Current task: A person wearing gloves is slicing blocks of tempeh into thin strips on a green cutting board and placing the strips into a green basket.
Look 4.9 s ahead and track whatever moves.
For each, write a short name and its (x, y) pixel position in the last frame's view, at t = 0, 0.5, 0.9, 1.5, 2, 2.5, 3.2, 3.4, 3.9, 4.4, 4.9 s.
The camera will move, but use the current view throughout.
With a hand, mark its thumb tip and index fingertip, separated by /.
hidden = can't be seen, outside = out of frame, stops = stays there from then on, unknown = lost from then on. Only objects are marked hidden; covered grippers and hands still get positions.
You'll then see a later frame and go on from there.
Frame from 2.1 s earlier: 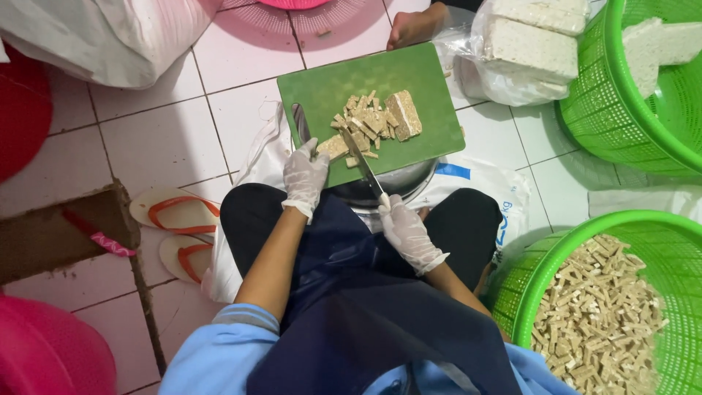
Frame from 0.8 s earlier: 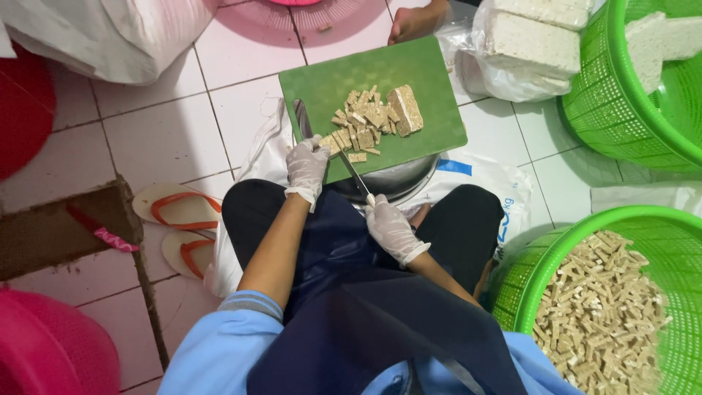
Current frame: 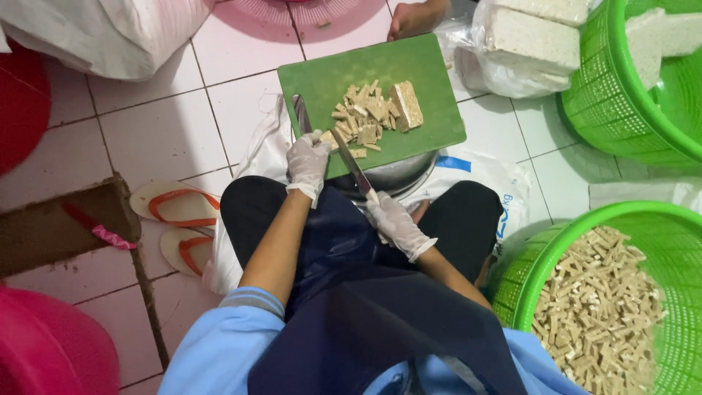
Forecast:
knife with white handle: (359, 176) (358, 177) (360, 173) (354, 178) (371, 167) (390, 164) (433, 154) (440, 155) (459, 157) (460, 158) (490, 161)
stack of tempeh slices with white edge: (406, 105) (406, 105) (406, 105) (406, 105) (406, 105) (406, 105) (406, 105) (408, 109) (402, 114) (426, 104) (447, 85)
left hand: (328, 139)/(320, 132) (329, 140)/(322, 136) (328, 138)/(321, 132) (328, 141)/(321, 133) (322, 123)/(324, 110) (353, 135)/(360, 127) (389, 109)/(397, 98) (397, 101)/(419, 81) (398, 102)/(401, 96) (415, 102)/(420, 96) (451, 82)/(459, 71)
right hand: (368, 202)/(372, 202) (362, 207)/(371, 207) (370, 202)/(376, 198) (362, 206)/(369, 207) (379, 192)/(384, 187) (404, 196)/(410, 181) (440, 192)/(434, 192) (444, 192)/(439, 193) (459, 192)/(452, 192) (459, 193)/(452, 195) (480, 169)/(497, 153)

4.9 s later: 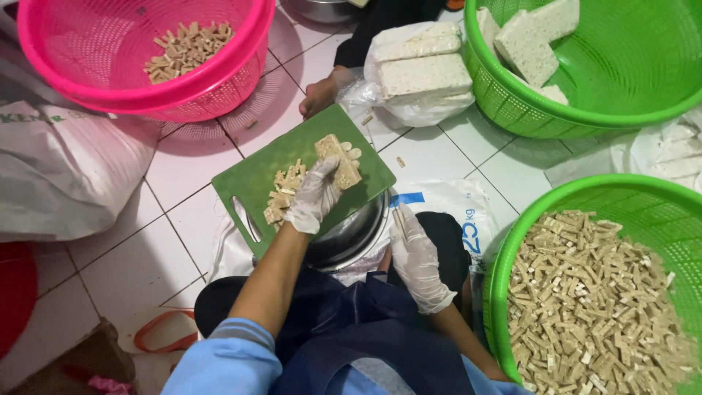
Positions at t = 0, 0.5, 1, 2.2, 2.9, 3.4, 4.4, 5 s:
knife with white handle: (396, 214) (344, 209) (292, 252) (306, 222) (309, 237) (317, 243) (315, 249) (306, 253)
stack of tempeh slices with white edge: (338, 161) (312, 183) (216, 240) (270, 224) (267, 224) (279, 233) stops
pile of cut tempeh strips: (285, 192) (285, 192) (285, 192) (305, 184) stops
left hand: (338, 159)/(346, 145) (297, 168)/(321, 159) (190, 236)/(215, 219) (275, 237)/(261, 211) (272, 237)/(262, 213) (281, 250)/(271, 225) (277, 252)/(262, 228) (280, 245)/(266, 226)
right hand: (388, 226)/(401, 204) (353, 250)/(358, 223) (312, 277)/(310, 258) (323, 247)/(328, 239) (326, 264)/(327, 246) (335, 273)/(336, 252) (325, 280)/(328, 259) (320, 286)/(320, 264)

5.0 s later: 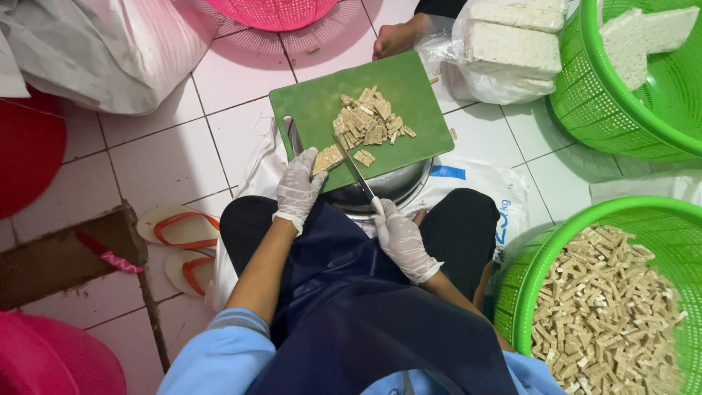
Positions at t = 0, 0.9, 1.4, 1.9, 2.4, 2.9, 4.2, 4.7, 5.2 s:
left hand: (326, 173)/(316, 149) (328, 173)/(317, 149) (327, 173)/(317, 149) (330, 169)/(319, 145) (334, 164)/(325, 141) (336, 164)/(326, 141) (324, 158)/(315, 153) stops
right hand: (370, 217)/(374, 197) (378, 218)/(387, 209) (362, 216)/(373, 207) (368, 214)/(376, 207) (375, 216)/(384, 210) (373, 216)/(380, 210) (370, 213)/(379, 204) (362, 211)/(374, 205) (359, 214)/(368, 211)

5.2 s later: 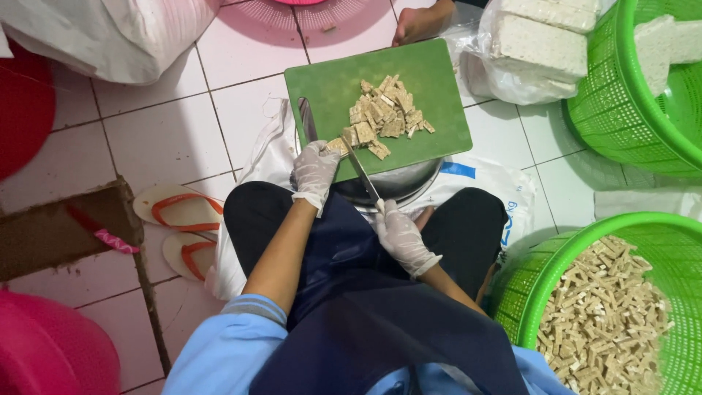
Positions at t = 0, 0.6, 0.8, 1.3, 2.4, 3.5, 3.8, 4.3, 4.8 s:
knife with white handle: (366, 181) (367, 178) (363, 180) (368, 178) (364, 182) (400, 171) (419, 162) (420, 174) (508, 231)
green cutting board: (378, 111) (378, 111) (378, 111) (378, 111) (378, 111) (378, 111) (383, 112) (386, 113) (482, 103)
pile of cut tempeh strips: (386, 111) (386, 111) (386, 111) (386, 111) (386, 111) (386, 111) (385, 115) (393, 113) (499, 116)
left hand: (339, 150)/(327, 144) (338, 150)/(327, 144) (340, 150)/(328, 144) (342, 146)/(332, 141) (338, 147)/(334, 144) (325, 142)/(330, 120) (332, 138)/(317, 132) (340, 128)/(324, 124) (421, 141)/(415, 125)
right hand: (372, 213)/(381, 209) (371, 211)/(384, 196) (372, 213)/(380, 210) (377, 214)/(386, 207) (374, 219)/(382, 206) (413, 202)/(411, 202) (431, 191)/(431, 185) (432, 211)/(433, 200) (518, 294)/(509, 277)

